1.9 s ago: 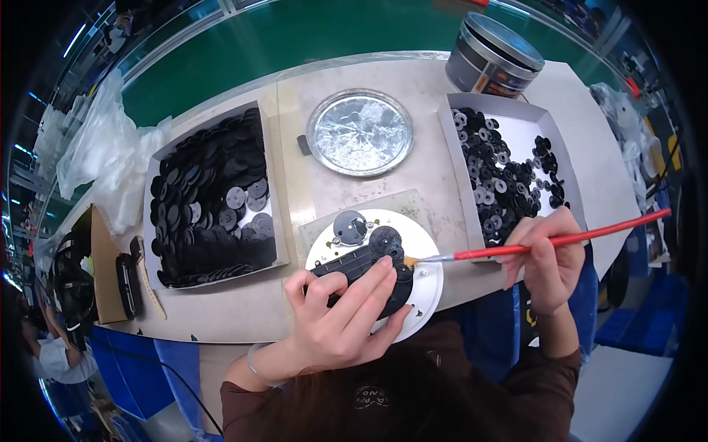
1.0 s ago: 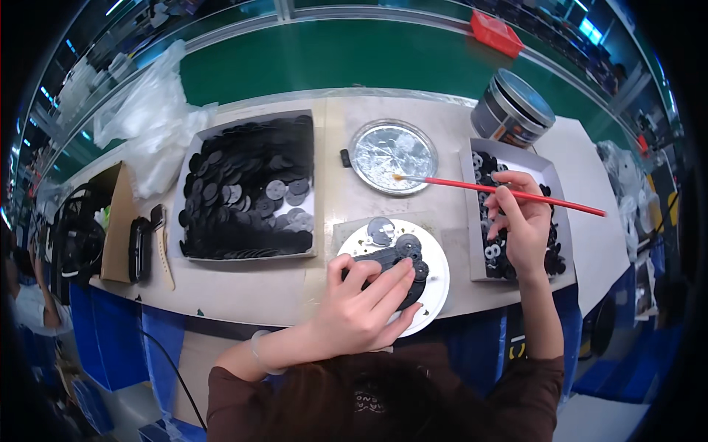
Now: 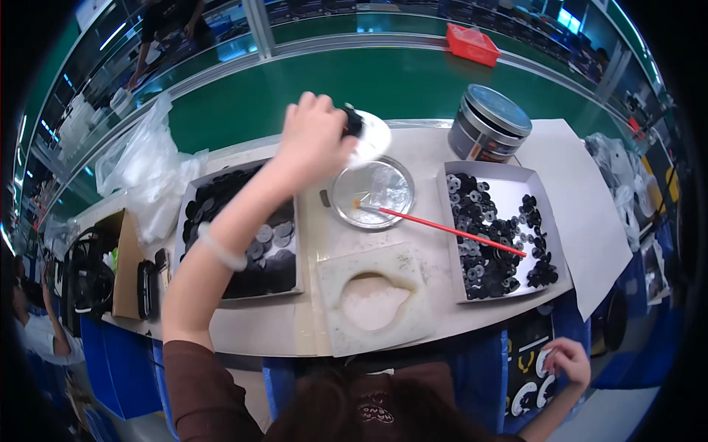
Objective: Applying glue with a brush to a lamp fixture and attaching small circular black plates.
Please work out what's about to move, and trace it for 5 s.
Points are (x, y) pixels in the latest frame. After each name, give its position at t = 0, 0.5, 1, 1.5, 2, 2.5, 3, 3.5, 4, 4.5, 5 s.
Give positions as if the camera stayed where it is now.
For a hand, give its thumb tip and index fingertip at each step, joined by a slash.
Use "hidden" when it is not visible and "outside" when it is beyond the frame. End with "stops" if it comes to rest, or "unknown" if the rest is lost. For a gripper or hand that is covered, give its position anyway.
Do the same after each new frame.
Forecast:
white and black round lamp fixture: (354, 136) (262, 102) (236, 109) stops
white and black round lamp fixture: hidden hidden (538, 297) (550, 320) (568, 366) (389, 294) (372, 297) (373, 308) stops
larger black circular plate: hidden hidden hidden hidden hidden hidden hidden hidden hidden (404, 233) (388, 279)
left hand: (350, 145)/(339, 133) (280, 93)/(276, 90) (290, 180)/(293, 158) (211, 268)/(210, 260) (295, 270)/(296, 257) (390, 330)/(373, 308) (390, 321)/(375, 307) (405, 329)/(387, 315) (409, 329)/(389, 316) (398, 332)/(377, 310) (396, 332)/(376, 294)
right hand: (553, 353)/(545, 350) (519, 357)/(511, 361) (519, 336)/(516, 336) (549, 303)/(549, 296) (600, 349)/(592, 344) (441, 275)/(435, 253) (421, 280)/(409, 250) (420, 264)/(409, 249) (266, 251)/(266, 240) (410, 232)/(394, 233) (393, 272)/(407, 283)

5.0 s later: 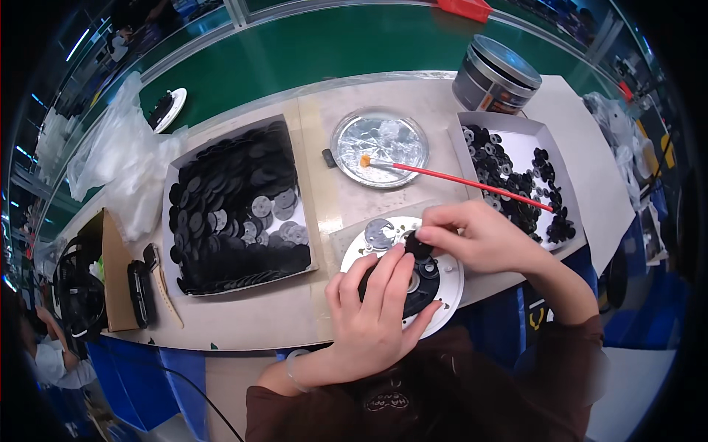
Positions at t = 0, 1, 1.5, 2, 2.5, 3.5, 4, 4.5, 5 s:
white and black round lamp fixture: (403, 276) (403, 276) (403, 276) (403, 276) (403, 276) (331, 231) (416, 283) (399, 277) (404, 277)
larger black circular plate: (418, 243) (411, 243) (411, 243) (411, 243) (411, 243) (328, 196) (422, 246) (405, 243) (412, 243)
small black circular plate: hidden (540, 154) (536, 154) (432, 266) (432, 266) (432, 266) (486, 238) (444, 252) (444, 249)
left hand: (429, 302)/(407, 261) (420, 299)/(412, 258) (417, 300)/(412, 258) (423, 299)/(410, 262) (424, 300)/(408, 261) (339, 265)/(315, 245) (415, 315)/(406, 290) (411, 314)/(400, 290) (417, 314)/(409, 288)
right hand: (422, 234)/(436, 245) (543, 153)/(543, 147) (534, 154)/(525, 149) (447, 245)/(433, 243) (430, 285)/(430, 267) (420, 281)/(415, 267) (486, 231)/(488, 242) (449, 246)/(447, 262) (447, 240)/(449, 259)

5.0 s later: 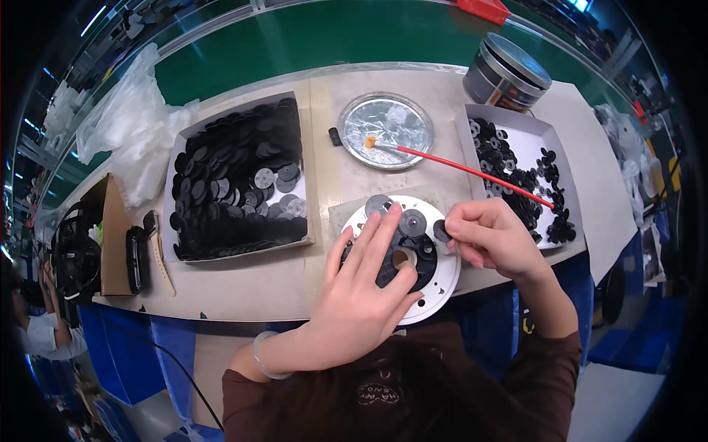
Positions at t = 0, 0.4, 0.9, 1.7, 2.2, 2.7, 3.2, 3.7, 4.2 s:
red-handled glue brush: (460, 167) (460, 167) (460, 167) (460, 167) (460, 167) (460, 167) (460, 167) (460, 167) (468, 110)
small black circular plate: (442, 231) (432, 242) (434, 237) (428, 247) stops
small black ring plate: hidden hidden hidden hidden (496, 160) (455, 192) (428, 233) hidden hidden
left hand: (411, 298)/(405, 269) (409, 296)/(402, 268) (404, 293)/(415, 261) (405, 292)/(422, 251) (420, 284)/(424, 248) stops
right hand: (446, 224)/(447, 243) (434, 232)/(439, 252) (436, 227)/(441, 251) (463, 214)/(483, 234) (497, 162)/(504, 158) (473, 185)/(461, 186) (433, 229)/(438, 237) (460, 201)/(471, 185) (520, 115)/(517, 96)

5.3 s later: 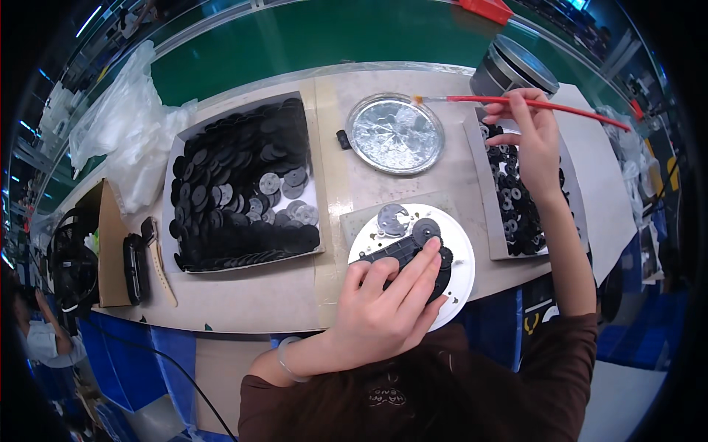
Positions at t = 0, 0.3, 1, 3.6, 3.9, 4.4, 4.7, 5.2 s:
red-handled glue brush: (522, 103) (509, 112) (519, 117) (545, 284) (558, 265) (559, 263) (569, 234) (460, 143)
right hand: (510, 97)/(498, 100) (511, 104)/(493, 107) (524, 111)/(506, 110) (527, 277)/(534, 271) (537, 273)/(545, 266) (535, 268)/(547, 262) (570, 232)/(571, 226) (560, 169)/(540, 168)

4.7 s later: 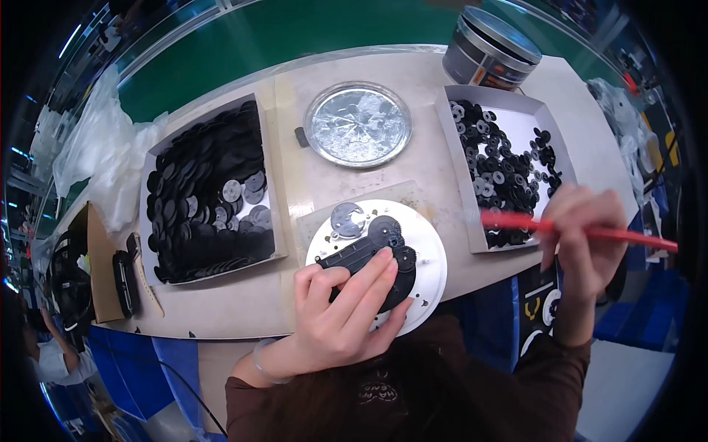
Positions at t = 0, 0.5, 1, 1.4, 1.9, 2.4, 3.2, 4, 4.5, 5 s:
red-handled glue brush: (553, 228) (430, 127) stops
white and black round lamp fixture: (376, 267) (381, 264) (338, 104) (222, 63) (180, 80) stops
white and black round lamp fixture: hidden hidden hidden hidden (548, 305) (549, 310) (598, 305) (381, 242) (388, 272) (384, 267)
left hand: (391, 298)/(387, 265) (399, 296)/(386, 270) (335, 114)/(319, 98) (236, 56)/(222, 57) (231, 129)/(235, 124) (204, 210)/(209, 204) (213, 259)/(217, 254) (405, 277)/(387, 245) (423, 300)/(398, 283) (421, 295)/(397, 279)
right hand: (554, 225)/(556, 218) (546, 148)/(524, 148) (576, 241)/(565, 232) (540, 300)/(533, 301) (523, 293)/(521, 294) (540, 315)/(539, 310) (622, 316)/(610, 316) (439, 189)/(416, 171) (432, 207)/(401, 195) (430, 205)/(403, 197)

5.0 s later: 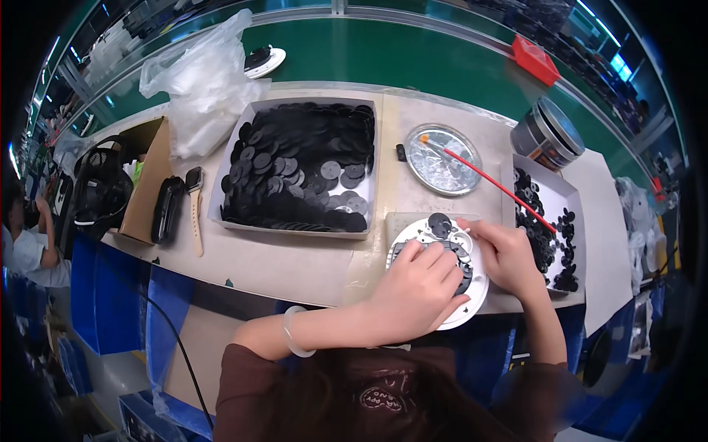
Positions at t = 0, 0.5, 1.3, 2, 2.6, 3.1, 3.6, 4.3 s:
larger black circular plate: (331, 169) (331, 169) (468, 240) (459, 240) stops
small black circular plate: hidden hidden hidden hidden hidden (564, 214) (581, 211) (472, 252)
left hand: (462, 300)/(450, 282) (463, 295)/(454, 278) (452, 296)/(457, 256) (445, 294)/(452, 256) (445, 291)/(448, 253) (447, 291)/(449, 253) (444, 293)/(453, 253) (445, 295)/(455, 254)
right hand: (481, 237)/(464, 224) (356, 174)/(342, 165) (474, 234)/(479, 247) (588, 234)/(585, 232) (574, 223)/(576, 220) (566, 217)/(571, 217) (581, 208)/(582, 206) (474, 254)/(474, 247)

